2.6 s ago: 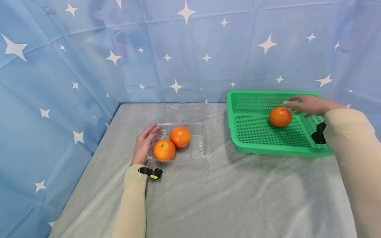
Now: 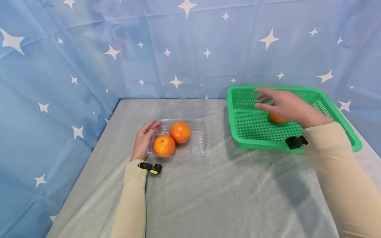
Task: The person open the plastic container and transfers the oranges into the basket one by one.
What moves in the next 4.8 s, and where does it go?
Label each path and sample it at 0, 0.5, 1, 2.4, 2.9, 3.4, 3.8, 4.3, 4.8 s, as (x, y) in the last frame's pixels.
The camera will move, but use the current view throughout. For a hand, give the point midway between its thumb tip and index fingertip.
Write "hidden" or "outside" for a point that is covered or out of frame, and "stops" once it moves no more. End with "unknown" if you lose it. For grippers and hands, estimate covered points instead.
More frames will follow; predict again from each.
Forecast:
right hand: (259, 99) (246, 103) (233, 108) (198, 121) (194, 124) (191, 128) (188, 130) (187, 133) (185, 133)

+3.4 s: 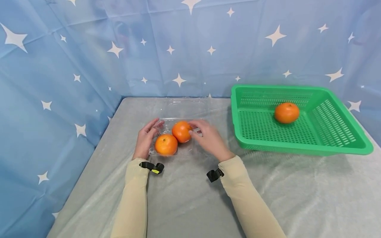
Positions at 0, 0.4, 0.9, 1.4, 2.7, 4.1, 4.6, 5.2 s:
right hand: (193, 128) (190, 129) (190, 132) (188, 132) (188, 133) (189, 136) (188, 135) (189, 138)

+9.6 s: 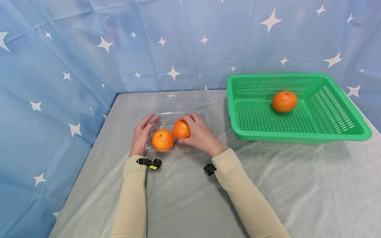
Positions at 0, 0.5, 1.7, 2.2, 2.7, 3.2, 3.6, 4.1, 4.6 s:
orange: (183, 129) (182, 128) (183, 129) (182, 129) (184, 129) (182, 127) (182, 126) (185, 121) (185, 119)
right hand: (184, 131) (181, 129) (183, 129) (183, 130) (182, 131) (183, 128) (182, 126) (184, 122) (184, 119)

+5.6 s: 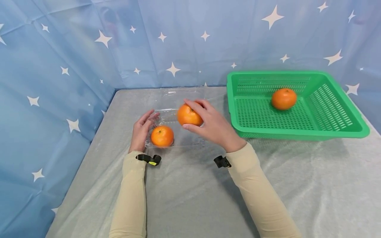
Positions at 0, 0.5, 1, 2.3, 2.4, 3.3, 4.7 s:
orange: (190, 115) (203, 110) (216, 105) (247, 93) (246, 93) (255, 97) (292, 101)
right hand: (188, 113) (202, 110) (216, 105) (248, 93) (248, 93) (255, 96) (292, 98)

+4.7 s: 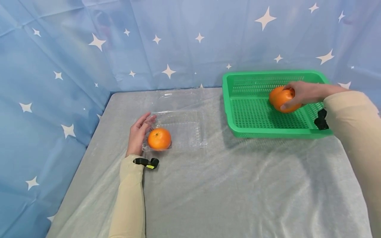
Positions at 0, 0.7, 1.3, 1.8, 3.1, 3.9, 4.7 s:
orange: (286, 100) (284, 107) (282, 111) (279, 112) stops
right hand: (287, 98) (285, 105) (284, 109) (283, 108) (288, 106) (280, 97) (262, 94)

